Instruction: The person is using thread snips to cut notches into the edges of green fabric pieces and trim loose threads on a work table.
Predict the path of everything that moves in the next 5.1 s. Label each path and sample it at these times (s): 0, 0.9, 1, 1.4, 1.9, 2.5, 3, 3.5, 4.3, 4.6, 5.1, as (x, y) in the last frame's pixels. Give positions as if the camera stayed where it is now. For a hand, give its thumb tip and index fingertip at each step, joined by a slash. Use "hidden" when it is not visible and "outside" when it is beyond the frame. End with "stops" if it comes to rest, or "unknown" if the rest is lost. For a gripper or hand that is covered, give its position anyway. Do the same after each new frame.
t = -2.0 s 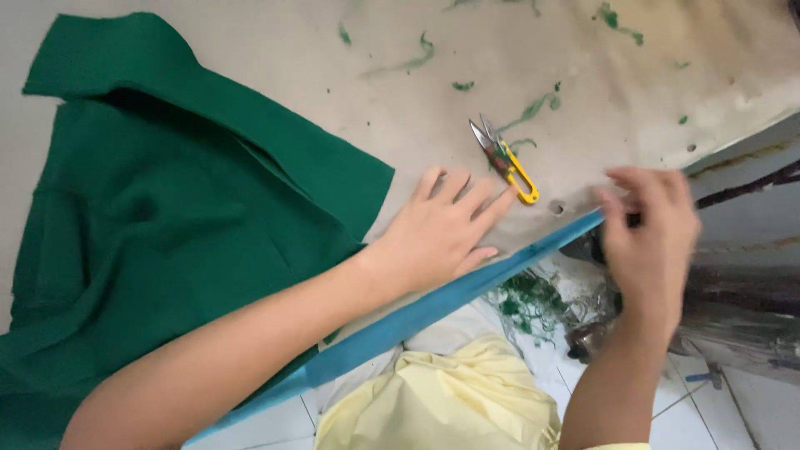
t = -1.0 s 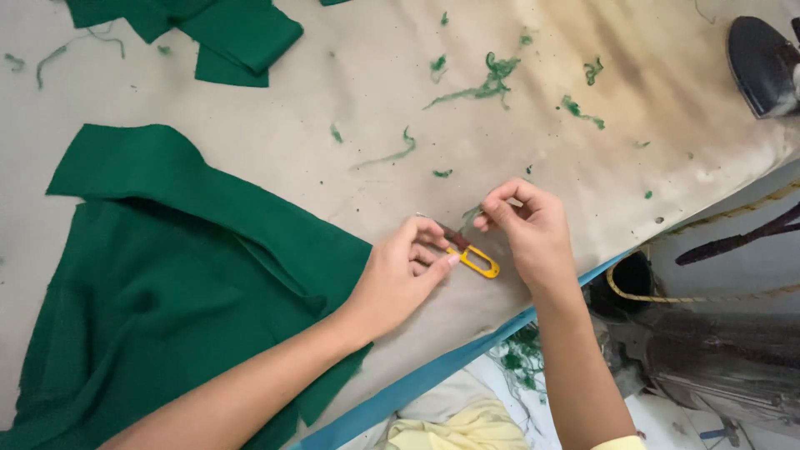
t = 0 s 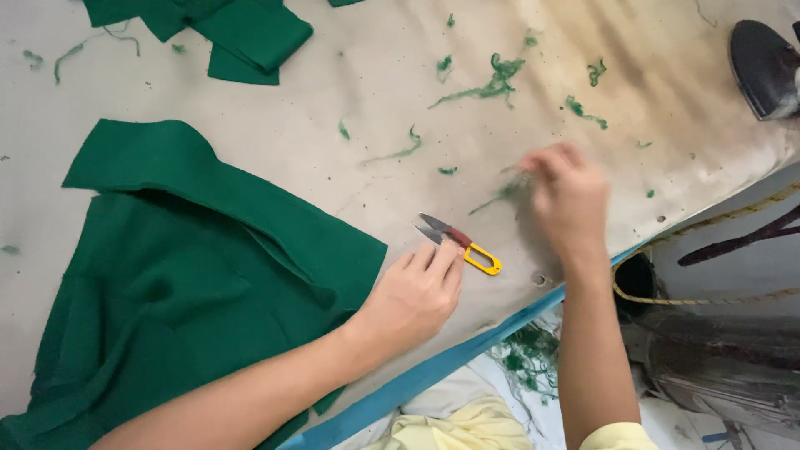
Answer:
yellow thread snips: (461, 244) (473, 270) (472, 272) (469, 277) (467, 269) (470, 266) stops
clump of green thread scraps: (498, 80) (498, 80) (498, 80) (498, 80) (498, 80) (456, 82) (430, 53) (406, 72) (340, 123) (399, 115) (458, 141)
short green thread scrap: (506, 191) (498, 191) (508, 181) (525, 197) (525, 197) (525, 197) (525, 197) hidden hidden hidden hidden
left hand: (451, 275)/(455, 260) (462, 268)/(456, 267) (463, 274)/(458, 265) (469, 289)/(462, 261) (464, 280)/(453, 265) stops
right hand: (522, 161)/(525, 166) (513, 179)/(516, 183) (523, 167)/(524, 172) (573, 102)/(588, 89) (555, 52)/(554, 53) (468, 80)/(460, 76) (454, 57)/(445, 56) (425, 71)/(418, 77) (350, 135)/(341, 132) (412, 115)/(409, 118) (471, 148)/(463, 145)

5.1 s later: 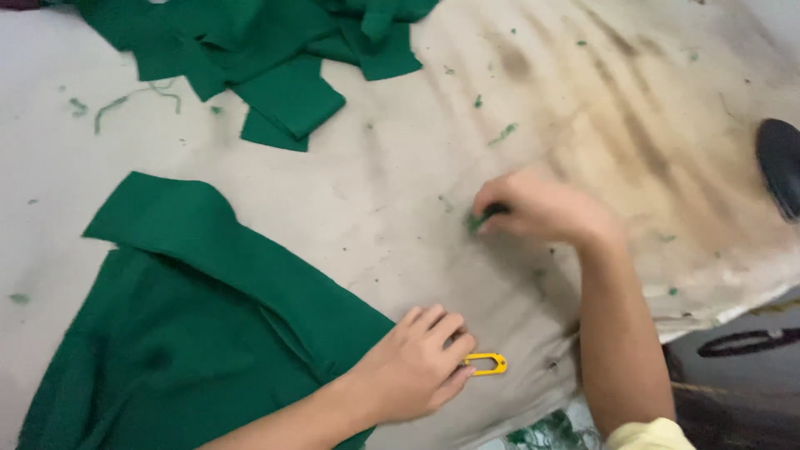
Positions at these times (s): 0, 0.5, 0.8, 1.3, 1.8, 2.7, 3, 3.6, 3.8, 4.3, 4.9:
yellow thread snips: (479, 364) (481, 369) (483, 378) (479, 391) (439, 447) stops
long green fabric strip: (248, 255) (248, 255) (248, 255) (248, 255) (248, 255) (260, 261) (276, 245) (316, 193) (321, 204) (325, 205) (327, 214)
clump of green thread scraps: (478, 221) (538, 263) (605, 298) (689, 424) hidden hidden hidden hidden hidden hidden hidden
left hand: (472, 373)/(463, 355) (469, 373)/(461, 358) (466, 374)/(459, 361) (467, 373)/(464, 357) (414, 307)/(426, 296) (195, 200)/(150, 184) (158, 208)/(94, 200) (160, 167)/(146, 133) (232, 183)/(234, 170) (264, 200)/(263, 226) (277, 210)/(275, 235)
right hand: (490, 230)/(483, 225) (526, 288)/(533, 269) (609, 325)/(596, 309) outside/(733, 431) (655, 415)/(667, 403) (365, 314)/(386, 290) (391, 255)/(402, 244) (432, 200)/(452, 163) (272, 189)/(270, 127) (288, 186)/(282, 189) (296, 194)/(298, 202)

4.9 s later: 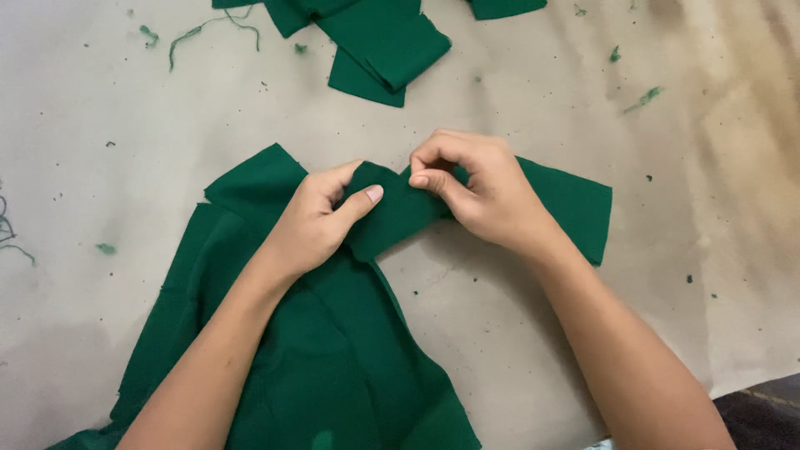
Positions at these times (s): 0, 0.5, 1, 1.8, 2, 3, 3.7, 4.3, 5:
long green fabric strip: (444, 198) (446, 195) (457, 188) (461, 193) (440, 196) (371, 182) (354, 166) (336, 160) (330, 158)
left hand: (380, 185)/(378, 215) (383, 187)/(373, 220) (379, 193)/(376, 223) (380, 197)/(381, 227) (363, 184)/(362, 203) (201, 129)/(186, 155) (165, 114)/(128, 74) (403, 177)/(388, 184) (385, 168)/(368, 200)
right hand: (409, 170)/(411, 180) (438, 154)/(432, 149) (452, 134)/(454, 158) (410, 179)/(402, 189) (426, 158)/(421, 171) (482, 164)/(479, 157) (495, 193)/(524, 189) (474, 125)/(433, 143) (436, 159)/(427, 165)

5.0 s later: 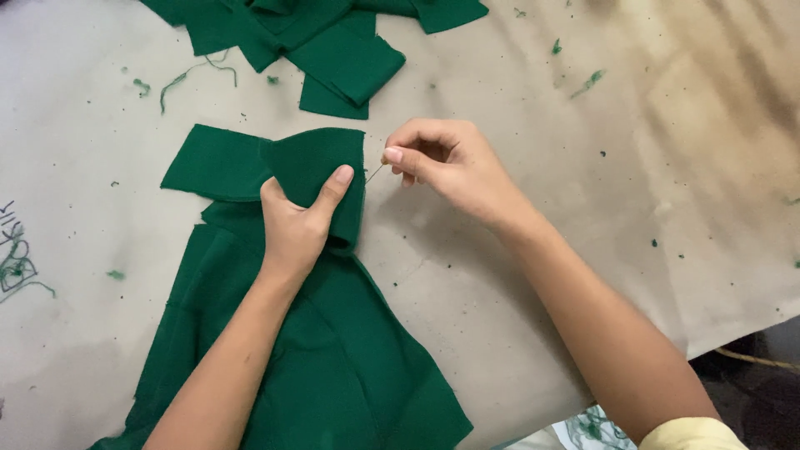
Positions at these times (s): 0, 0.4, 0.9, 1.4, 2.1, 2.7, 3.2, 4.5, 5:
long green fabric strip: (294, 162) (297, 165) (294, 163) (289, 159) (274, 146) (298, 168) (224, 149) (209, 157) (209, 167)
long green thread: (375, 172) (367, 195) (391, 163) (543, 154) (483, 159) (423, 165) (585, 103) (550, 103) (440, 70)
left hand: (349, 169)/(337, 198) (350, 169)/(337, 203) (346, 167)/(331, 197) (340, 164)/(338, 181) (304, 150)/(299, 123) (189, 158)/(173, 183) (46, 159)/(56, 163) (11, 155)/(33, 144) (11, 140)/(35, 135)
right hand: (387, 153)/(380, 159) (369, 176)/(361, 167) (423, 116)/(419, 130) outside (332, 246)/(334, 202) (511, 91)/(501, 95) outside (789, 77)/(788, 92) (516, 72)/(502, 42)

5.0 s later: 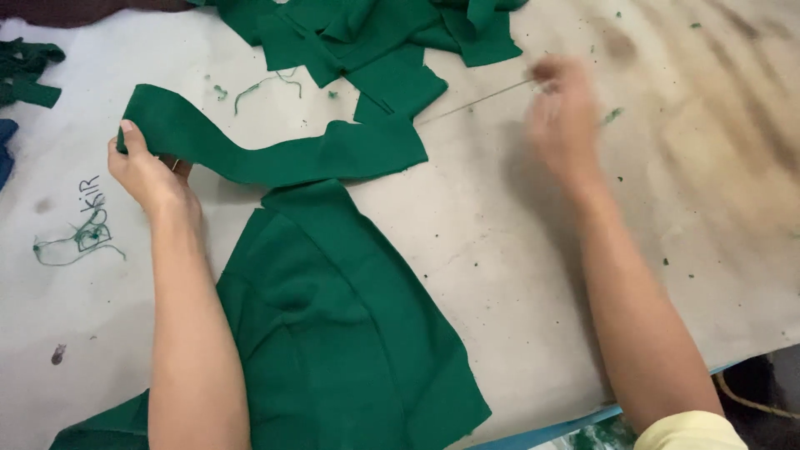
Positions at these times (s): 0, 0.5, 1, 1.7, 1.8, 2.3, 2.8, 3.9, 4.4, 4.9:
long green thread: (481, 99) (421, 124) (360, 128) (280, 134) (296, 117) (497, 97) (460, 106) (426, 130) (330, 154) (321, 165)
left hand: (124, 126)/(138, 126) (137, 115)/(156, 122) (139, 111)/(152, 123) (130, 120)/(148, 128) (129, 120)/(147, 129) (127, 123)/(142, 125) (134, 129)/(126, 133) (144, 116)/(154, 126) (151, 120)/(160, 128) (154, 118)/(163, 126)
right hand: (547, 104)/(537, 79) (429, 160)/(418, 126) (257, 196)/(261, 162) (325, 125)/(323, 127) (360, 103)/(354, 106) (578, 50)/(572, 42) (500, 49)/(491, 45) (440, 127)/(433, 124) (360, 99)/(346, 99) (331, 164)/(331, 157)

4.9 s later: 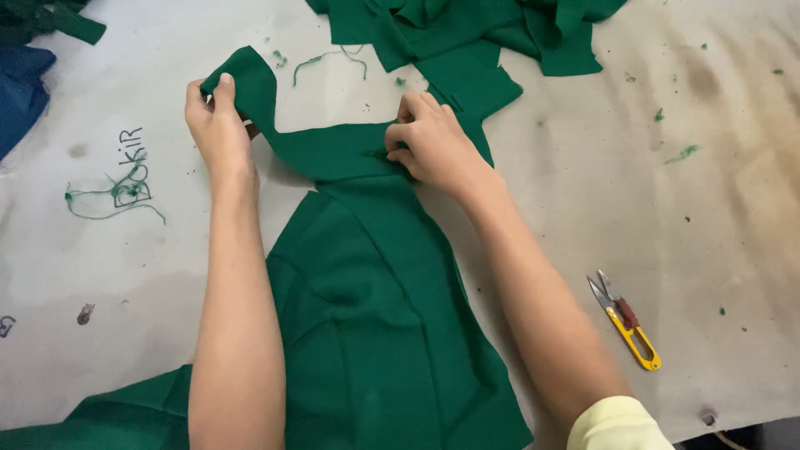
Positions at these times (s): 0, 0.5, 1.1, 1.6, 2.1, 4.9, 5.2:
long green fabric strip: (335, 151) (345, 153) (335, 154) (333, 154) (336, 153) (479, 199) (484, 200)
long green thread: (381, 155) (523, 121) (584, 184) (584, 184) (627, 153) (597, 170) (597, 170)
left hand: (222, 78)/(228, 88) (228, 75)/(230, 84) (246, 80)/(242, 89) (249, 88)/(246, 94) (255, 89)/(251, 94) unknown
right hand: (393, 156)/(395, 149) (532, 94)/(532, 102) (700, 134)/(680, 112) (605, 187)/(600, 164) (638, 145)/(634, 146) (510, 198)/(499, 184) (508, 198)/(499, 179)

